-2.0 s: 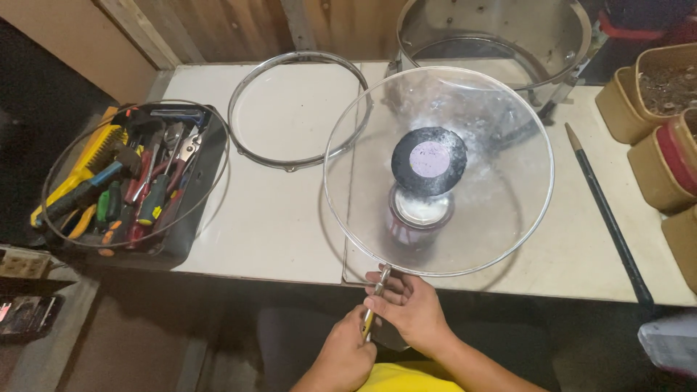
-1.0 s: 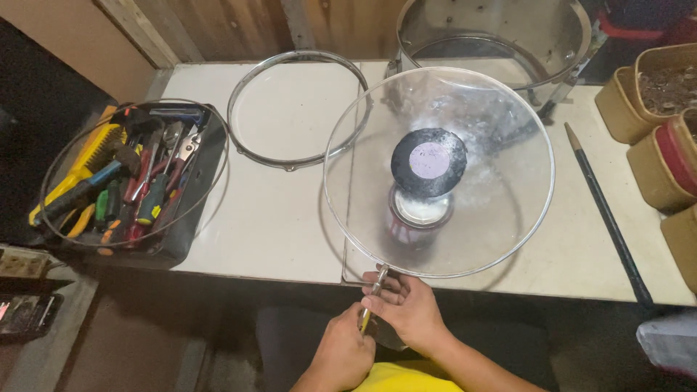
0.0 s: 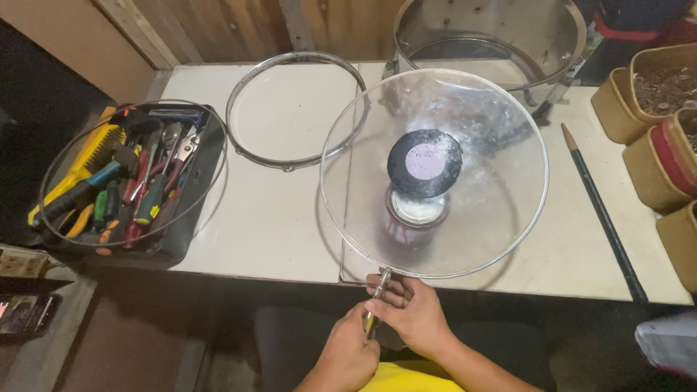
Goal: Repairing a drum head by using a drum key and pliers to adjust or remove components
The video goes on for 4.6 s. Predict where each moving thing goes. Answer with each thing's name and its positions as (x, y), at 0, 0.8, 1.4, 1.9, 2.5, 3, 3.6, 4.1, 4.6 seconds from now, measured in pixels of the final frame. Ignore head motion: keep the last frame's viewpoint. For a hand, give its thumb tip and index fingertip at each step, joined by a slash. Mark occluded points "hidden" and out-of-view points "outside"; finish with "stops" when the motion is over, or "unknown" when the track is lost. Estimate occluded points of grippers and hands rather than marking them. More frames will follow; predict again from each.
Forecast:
left hand: (368, 340)/(378, 316) (366, 336)/(376, 323) (372, 331)/(377, 314) (368, 361)/(375, 315) (361, 367)/(373, 328) (371, 364)/(381, 327) (369, 350)/(366, 344) (383, 340)/(365, 343) (367, 334)/(360, 334)

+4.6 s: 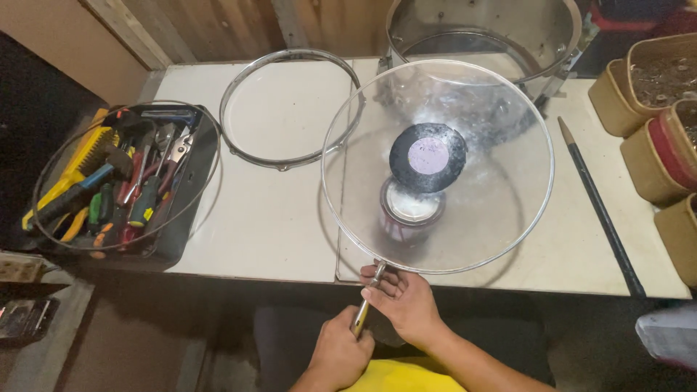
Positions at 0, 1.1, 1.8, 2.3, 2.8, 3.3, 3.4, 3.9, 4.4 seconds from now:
left hand: (364, 333)/(358, 333) (364, 350)/(379, 318) (367, 336)/(363, 329) (355, 332)/(362, 325) (360, 339)/(376, 302) (373, 349)/(387, 308) (372, 348)/(387, 312) (372, 341)/(381, 316) (372, 338)/(382, 315)
right hand: (366, 292)/(372, 271) (373, 297)/(377, 273) (371, 296)/(375, 273) (367, 292)/(372, 269) (372, 300)/(377, 275) (372, 305)/(378, 276) (372, 306)/(378, 276) (373, 300)/(377, 273) (373, 298)/(378, 274)

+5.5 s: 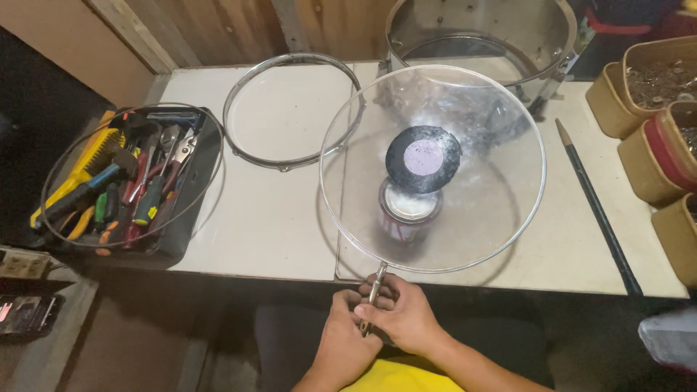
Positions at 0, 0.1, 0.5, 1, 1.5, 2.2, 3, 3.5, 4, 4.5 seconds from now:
left hand: (374, 332)/(359, 301) (372, 333)/(365, 308) (375, 338)/(377, 322) (368, 333)/(371, 314) (358, 340)/(378, 308) (364, 349)/(383, 310) (359, 341)/(377, 311) (357, 336)/(366, 320) (366, 325)/(365, 317) (354, 333)/(369, 318)
right hand: (358, 308)/(367, 285) (360, 308)/(368, 283) (360, 307)/(368, 283) (357, 305)/(365, 280) (361, 301)/(367, 276) (366, 307)/(371, 280) (363, 300)/(369, 270) stops

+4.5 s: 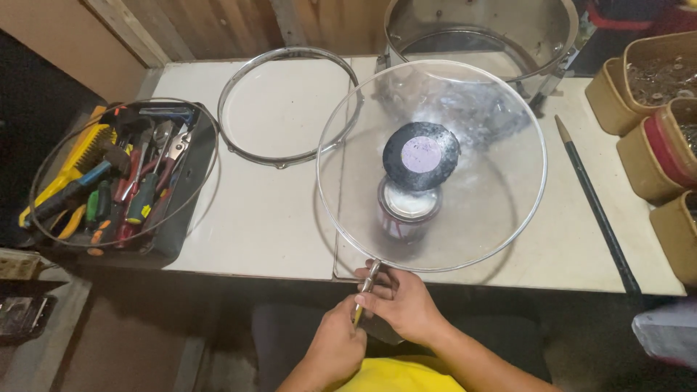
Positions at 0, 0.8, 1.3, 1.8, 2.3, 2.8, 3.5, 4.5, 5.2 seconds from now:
left hand: (353, 332)/(368, 317) (362, 337)/(377, 301) (361, 334)/(374, 311) (365, 330)/(366, 323) (370, 331)/(366, 330) (361, 325)/(357, 324) (357, 334)/(375, 297) (370, 323)/(366, 321) (364, 332)/(379, 304)

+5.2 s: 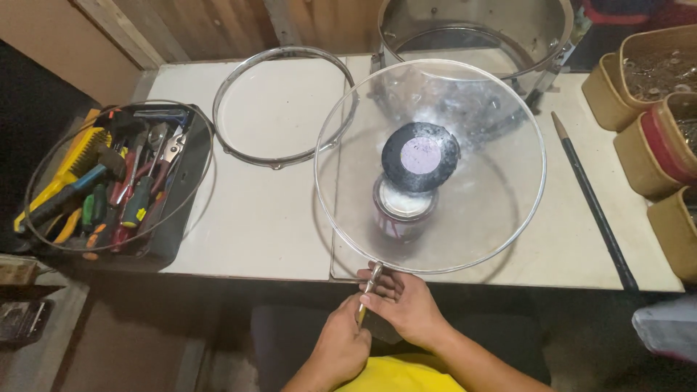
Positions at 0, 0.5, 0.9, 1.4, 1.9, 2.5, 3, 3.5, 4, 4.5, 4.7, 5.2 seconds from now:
left hand: (361, 332)/(376, 304) (364, 334)/(378, 305) (364, 333)/(374, 314) (362, 327)/(369, 309) (368, 339)/(384, 312) (359, 332)/(367, 321) (356, 329)/(376, 302) (361, 336)/(379, 285) (369, 340)/(393, 297) (372, 336)/(388, 306) (371, 335)/(386, 304) (368, 326)/(372, 316)
right hand: (366, 298)/(369, 268) (368, 302)/(371, 271) (368, 303)/(371, 271) (357, 312)/(364, 292) (360, 306)/(366, 289) (359, 300)/(364, 278) (366, 290)/(371, 262) (370, 296)/(374, 270) (377, 301)/(382, 272) stops

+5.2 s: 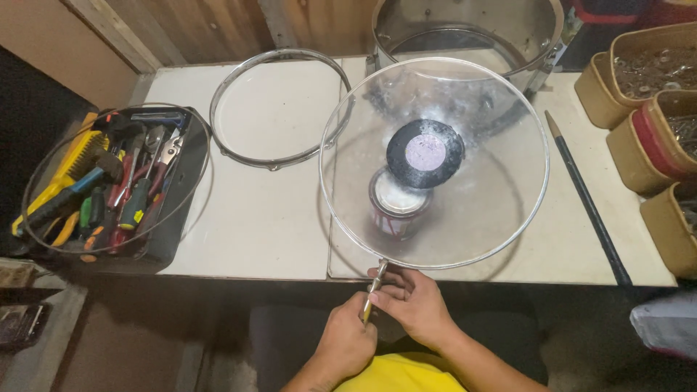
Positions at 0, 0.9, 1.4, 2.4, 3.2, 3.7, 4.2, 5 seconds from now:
left hand: (365, 325)/(369, 315) (359, 326)/(375, 306) (369, 331)/(383, 297) (365, 326)/(373, 315) (376, 333)/(382, 306) (364, 325)/(371, 312) (360, 330)/(381, 290) (366, 332)/(384, 293)
right hand: (374, 296)/(378, 272) (368, 295)/(371, 272) (372, 297)/(374, 273) (365, 304)/(372, 272) (359, 305)/(368, 284) (362, 297)/(366, 280) (361, 294)/(363, 272) (366, 297)/(369, 274)

